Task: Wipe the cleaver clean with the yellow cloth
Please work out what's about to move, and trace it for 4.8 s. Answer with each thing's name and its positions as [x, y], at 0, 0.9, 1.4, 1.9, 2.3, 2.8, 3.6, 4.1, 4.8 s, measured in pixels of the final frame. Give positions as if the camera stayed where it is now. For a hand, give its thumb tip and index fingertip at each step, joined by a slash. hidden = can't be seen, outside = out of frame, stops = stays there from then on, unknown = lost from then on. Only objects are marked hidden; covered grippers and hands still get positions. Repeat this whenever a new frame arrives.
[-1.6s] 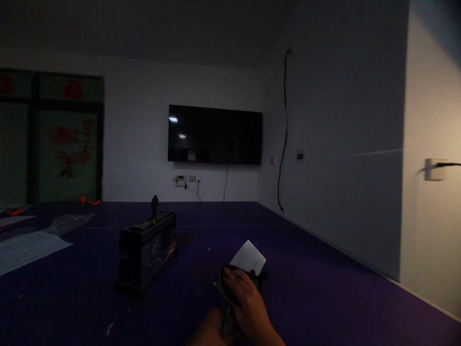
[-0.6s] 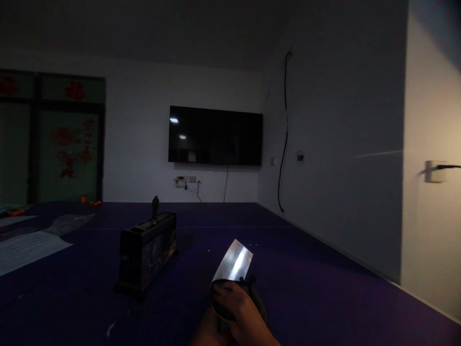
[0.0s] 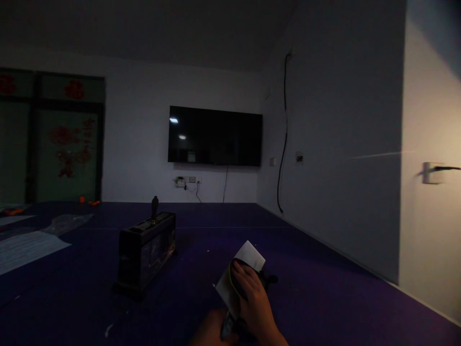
steel cleaver: [234, 277] [227, 272] [235, 268] [244, 263] [247, 263] [241, 292] [228, 281] [237, 286] [220, 275]
yellow and dark gray cloth: [249, 282] [243, 296] [241, 288] [245, 282] [247, 281] [264, 281] [255, 281] [262, 280] [254, 291]
left hand: [231, 343]/[236, 320] [227, 327]/[232, 310] [238, 332]/[241, 320] [237, 342]/[238, 324] [237, 343]/[240, 322] outside/[236, 333] [231, 338]/[230, 323] [233, 343]/[227, 313] [227, 323]/[223, 309]
right hand: [247, 298]/[229, 271] [228, 321]/[206, 305] [236, 309]/[215, 287] [241, 302]/[222, 279] [243, 297]/[227, 276] [266, 274]/[259, 255] [246, 290]/[232, 271] [262, 277]/[253, 257] [238, 296]/[224, 281]

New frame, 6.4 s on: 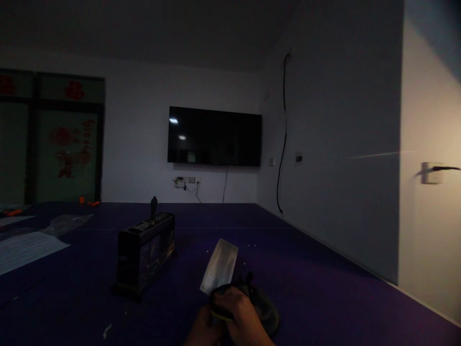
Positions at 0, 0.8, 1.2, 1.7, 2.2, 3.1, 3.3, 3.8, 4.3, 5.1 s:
steel cleaver: hidden [223, 279] [221, 270] [219, 270] [227, 273] [224, 276] [218, 273] [217, 273] [213, 271] [219, 276]
yellow and dark gray cloth: [249, 301] [253, 290] [250, 296] [249, 286] [246, 300] [246, 298] [246, 292] [240, 298] [236, 300] [241, 300]
right hand: [227, 316]/[209, 311] [241, 302]/[222, 275] [233, 302]/[221, 284] [253, 277]/[249, 275] [244, 274]/[238, 276] [245, 272]/[243, 275] [247, 273]/[245, 271] [242, 301]/[225, 274] [236, 303]/[222, 287] [248, 306]/[229, 272]

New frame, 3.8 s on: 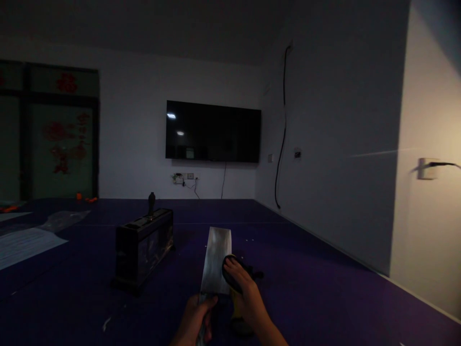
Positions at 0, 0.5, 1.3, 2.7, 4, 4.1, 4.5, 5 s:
left hand: [216, 295]/[211, 317] [213, 292]/[209, 313] [215, 296]/[211, 312] [215, 301]/[212, 304] [216, 302]/[212, 311] stops
right hand: [239, 293]/[223, 268] [234, 296]/[220, 281] [246, 298]/[227, 266] [252, 290]/[234, 261] [251, 294]/[233, 270] [250, 295]/[233, 272] [251, 292]/[233, 264] [251, 290]/[232, 265]

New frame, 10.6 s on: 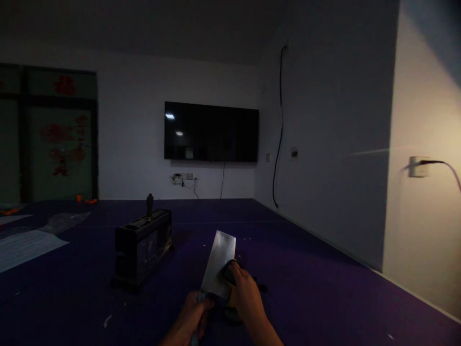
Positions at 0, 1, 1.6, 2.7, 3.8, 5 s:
steel cleaver: [217, 270] [218, 270] [216, 269] [215, 269] [210, 265] [226, 281]
yellow and dark gray cloth: [233, 290] [235, 285] [232, 288] [235, 287] [227, 280] [248, 268]
left hand: [212, 301]/[211, 309] [211, 301]/[211, 306] [212, 300]/[211, 308] [210, 299]/[208, 307] [209, 292]/[206, 306] [213, 313]/[212, 308]
right hand: [241, 287]/[227, 266] [243, 280]/[230, 256] [239, 290]/[225, 266] [246, 291]/[227, 264] [232, 299]/[211, 279] [250, 274]/[241, 254]

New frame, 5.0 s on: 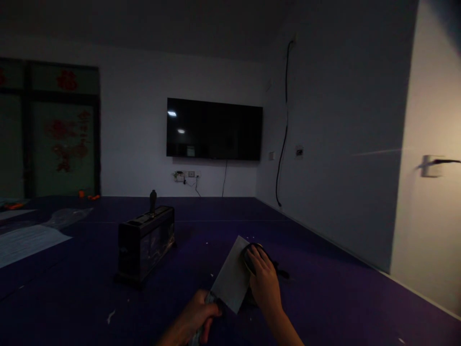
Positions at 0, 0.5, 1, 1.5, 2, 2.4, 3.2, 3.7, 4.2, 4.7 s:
steel cleaver: [231, 280] [222, 270] [220, 262] [220, 261] [231, 282] [229, 281] [225, 271] [227, 257] [226, 259] [231, 256]
yellow and dark gray cloth: [254, 267] [240, 269] [235, 278] [238, 274] [252, 263] [250, 261] [251, 277] [239, 280] [237, 284] [239, 281]
left hand: [217, 312]/[217, 306] [216, 302]/[215, 308] [218, 289]/[213, 310] [217, 300]/[215, 311] [221, 313]/[218, 305] [220, 308]/[216, 306] [216, 303]/[215, 311] [219, 301]/[215, 313] [221, 297]/[215, 316] [223, 300]/[218, 315]
right hand: [256, 273]/[246, 252] [247, 290]/[229, 268] [229, 306]/[210, 295] [238, 298]/[217, 276] [253, 278]/[240, 253] [252, 284]/[234, 255] [260, 267]/[254, 255] [232, 301]/[213, 278] [222, 309]/[204, 297] [232, 306]/[210, 279]

